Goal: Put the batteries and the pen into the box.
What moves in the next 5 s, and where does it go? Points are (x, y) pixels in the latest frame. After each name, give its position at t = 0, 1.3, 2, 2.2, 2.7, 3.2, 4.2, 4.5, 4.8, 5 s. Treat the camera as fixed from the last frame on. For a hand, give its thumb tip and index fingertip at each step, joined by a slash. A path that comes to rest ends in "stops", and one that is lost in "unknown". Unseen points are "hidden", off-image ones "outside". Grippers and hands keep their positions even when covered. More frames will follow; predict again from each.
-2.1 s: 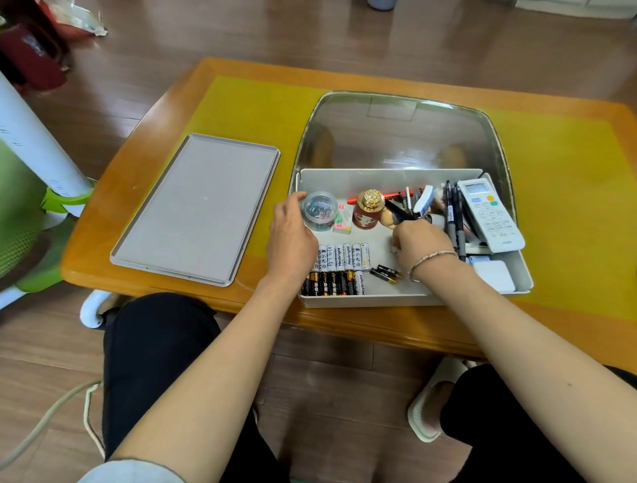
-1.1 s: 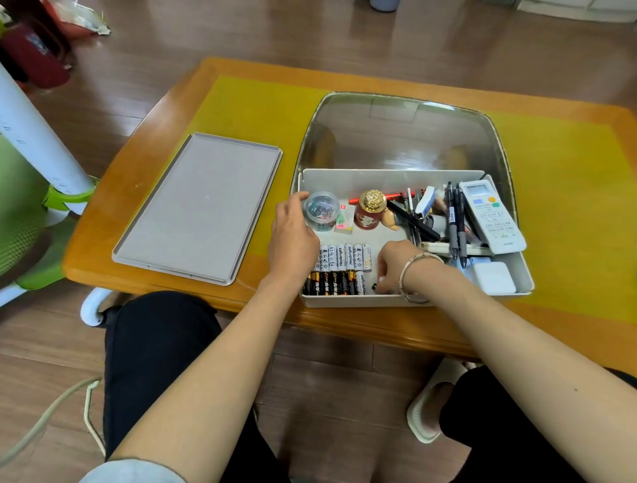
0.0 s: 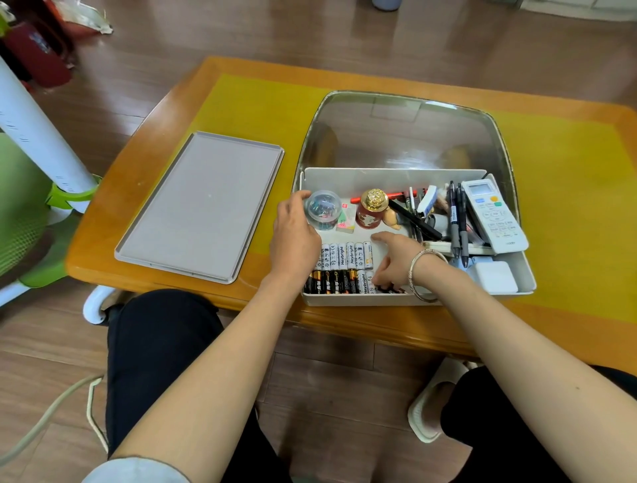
black and gold battery: (393, 279) (393, 279) (386, 265) (375, 259) stops
left hand: (306, 224)/(307, 192) (307, 221)/(306, 192) (307, 222)/(307, 193) (306, 221)/(307, 192) (307, 221)/(307, 193) (305, 221)/(308, 192) (305, 222)/(308, 192) (301, 221)/(308, 193) (296, 199)/(309, 193) (294, 200)/(308, 194)
right hand: (373, 282)/(371, 234) (390, 276)/(393, 261) (389, 265)/(399, 263) (375, 255)/(382, 258) (388, 271)/(377, 240) (381, 269)/(373, 238) (371, 270)/(354, 232) (366, 255)/(338, 231) (358, 254)/(328, 233) (339, 254)/(304, 241)

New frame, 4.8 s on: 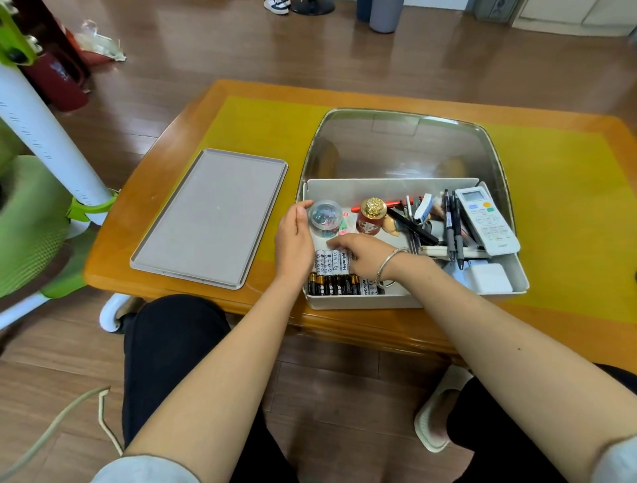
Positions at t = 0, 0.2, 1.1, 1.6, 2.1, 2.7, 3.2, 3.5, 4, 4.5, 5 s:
solid black pen: (413, 226) (413, 226) (413, 225) (413, 225) (410, 221) (425, 291) (425, 291) (425, 291) hidden hidden hidden
small white stapler: (424, 206) (424, 206) (424, 206) (424, 206) (424, 206) (426, 203) (415, 215) (409, 222) (417, 286) stops
gray and black click pen: (449, 227) (449, 227) (449, 227) (449, 227) (449, 227) (449, 227) (449, 227) (449, 227) (449, 227) (451, 225) (417, 195)
gray and black click pen: (458, 229) (458, 229) hidden hidden hidden hidden hidden hidden (456, 229) (456, 228) (436, 224)
left hand: (300, 208)/(312, 202) (298, 209)/(311, 204) (302, 211)/(311, 204) (302, 210)/(310, 203) (352, 229)/(348, 201) (365, 231)/(348, 204) (381, 220)/(373, 196) (380, 224)/(369, 192) (394, 232)/(401, 208) (456, 232)/(433, 241) (423, 211)/(423, 230)
right hand: (359, 260)/(330, 240) (341, 260)/(308, 248) (425, 227)/(429, 224) (416, 230)/(430, 223) (429, 248)/(442, 247) (419, 206)/(432, 199) (407, 220)/(422, 201) (408, 236)/(407, 212) (458, 233)/(469, 237) (447, 260)/(465, 247) (422, 234)/(433, 228)

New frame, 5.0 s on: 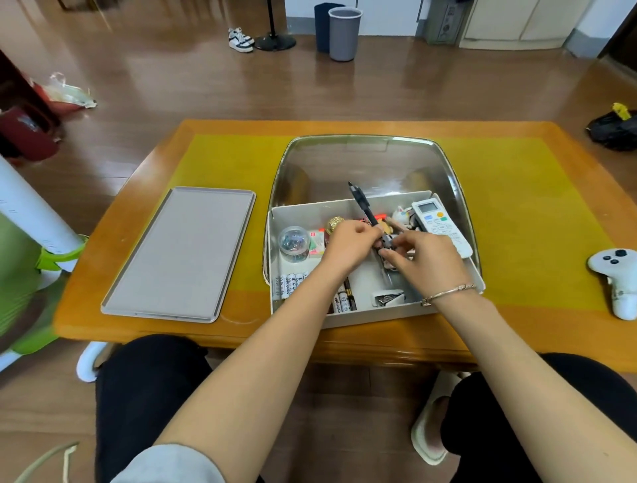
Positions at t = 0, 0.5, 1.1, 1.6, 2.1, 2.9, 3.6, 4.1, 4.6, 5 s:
gray and black click pen: (368, 214) (337, 252) (320, 261) (321, 267) stops
gray and black click pen: (395, 237) (373, 235) hidden hidden (387, 239) (318, 262) (325, 261) stops
clear pen with black cap: (378, 253) (378, 253) (378, 253) (378, 253) (378, 253) (378, 253) (378, 253) (371, 235) (373, 228) (317, 254)
left hand: (379, 227)/(380, 245) (318, 238)/(320, 234) (304, 267)/(312, 253) (313, 280)/(317, 257) (314, 283)/(315, 268) (345, 288)/(317, 272) (340, 284)/(318, 262) (338, 284)/(318, 258) (336, 285)/(319, 262) (336, 286)/(320, 266)
right hand: (380, 249)/(391, 242) (372, 260)/(369, 252) (351, 253)/(347, 251) (351, 256)/(343, 252) (397, 249)/(408, 249) (345, 255)/(338, 253) (351, 258)/(333, 254) (375, 242)/(388, 232) (372, 233)/(386, 235) (332, 252)/(323, 246)

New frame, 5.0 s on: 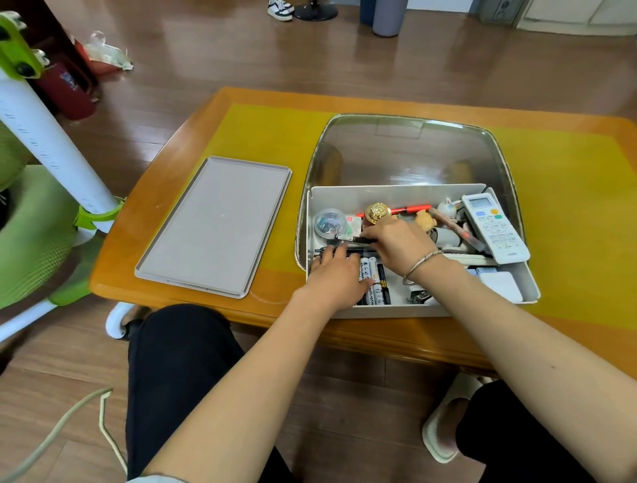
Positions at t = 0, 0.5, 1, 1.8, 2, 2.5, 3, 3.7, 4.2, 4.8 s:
black and gold battery: (386, 296) (386, 296) (386, 296) (386, 296) (386, 296) (386, 296) (390, 280) (397, 258) (387, 294) (384, 294)
pink pen: (455, 227) (455, 227) (455, 227) (455, 227) (455, 227) (455, 227) (455, 227) (455, 227) (455, 227) (437, 214)
left hand: (372, 276)/(354, 253) (367, 271)/(354, 248) (372, 272)/(352, 236) (376, 270)/(354, 232) (378, 270)/(354, 232) (374, 276)/(355, 237) (370, 277)/(348, 241) (347, 247)/(352, 227) (323, 255)/(313, 212) (313, 256)/(301, 200)
right hand: (371, 240)/(361, 232) (370, 240)/(360, 241) (409, 240)/(392, 232) (405, 247)/(388, 242) (404, 243)/(390, 239) (386, 285)/(401, 278) (379, 288)/(397, 279) (402, 260)/(399, 254) (392, 297)/(387, 271) (441, 214)/(434, 214)

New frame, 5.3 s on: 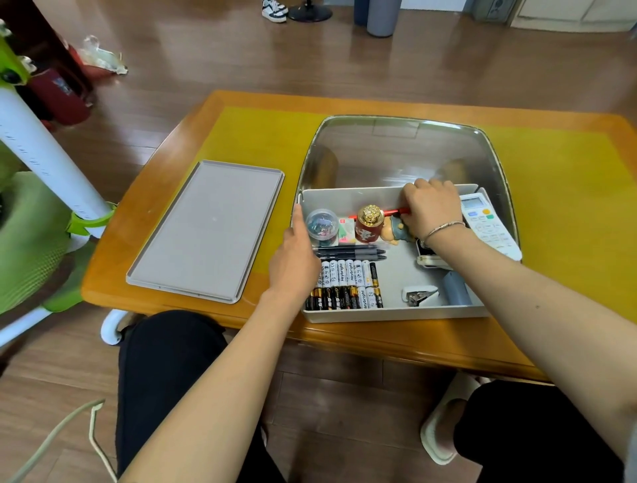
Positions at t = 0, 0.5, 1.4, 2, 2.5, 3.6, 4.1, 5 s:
red pen: (389, 212) (395, 211) (402, 214) (369, 202) (409, 256) (325, 199) (329, 221) (358, 259)
pink pen: hidden hidden (459, 238) (448, 208) (412, 264) (357, 249) (345, 250) (355, 247)
left hand: (307, 257)/(292, 200) (310, 259)/(296, 202) (375, 231)/(371, 231) (342, 236)/(344, 229) (380, 263)/(371, 269) (304, 220)/(300, 228) (300, 226)/(298, 229) (347, 254)/(348, 237)
right hand: (411, 208)/(412, 198) (425, 208)/(413, 193) (442, 212)/(450, 190) (455, 217)/(465, 223) (425, 276)/(432, 263) (385, 247)/(382, 239) (381, 247)/(372, 244) (376, 253)/(376, 248)

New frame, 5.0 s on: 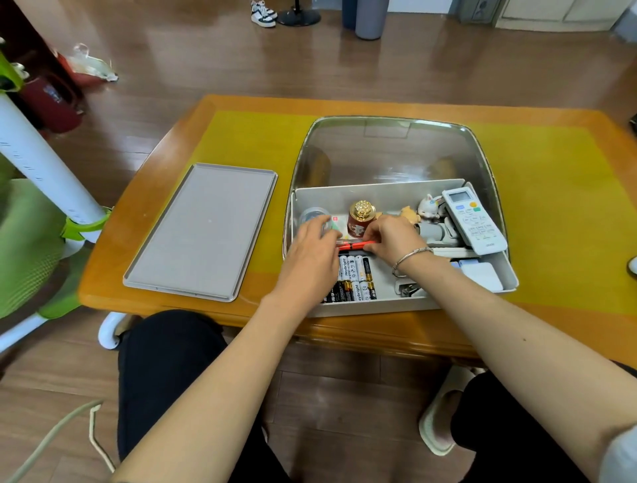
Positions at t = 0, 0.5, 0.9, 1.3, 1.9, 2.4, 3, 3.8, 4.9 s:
solid black pen: hidden hidden hidden hidden hidden hidden (416, 295) (384, 261) (358, 253)
small white stapler: (408, 288) (408, 288) (408, 288) (408, 288) (409, 286) (394, 261) (407, 282) (402, 278) (402, 278)
red pen: (345, 247) (342, 247) (358, 245) stops
white remote control: (475, 220) (475, 220) (475, 220) (475, 220) (475, 212) (482, 207) (462, 223) (440, 233) (439, 224)
left hand: (336, 246)/(337, 231) (348, 266)/(335, 246) (352, 268)/(337, 237) (374, 266)/(371, 240) (408, 292)/(407, 280) (395, 270)/(391, 254) (408, 289)/(424, 275) (360, 259)/(363, 255) (346, 268)/(351, 243)
right hand: (365, 246)/(365, 241) (384, 240)/(381, 230) (495, 228)/(493, 219) (498, 255)/(492, 255) (485, 240)/(486, 213) (507, 223)/(504, 207) (484, 257)/(482, 226) (430, 243)/(424, 232) (373, 253)/(377, 237)

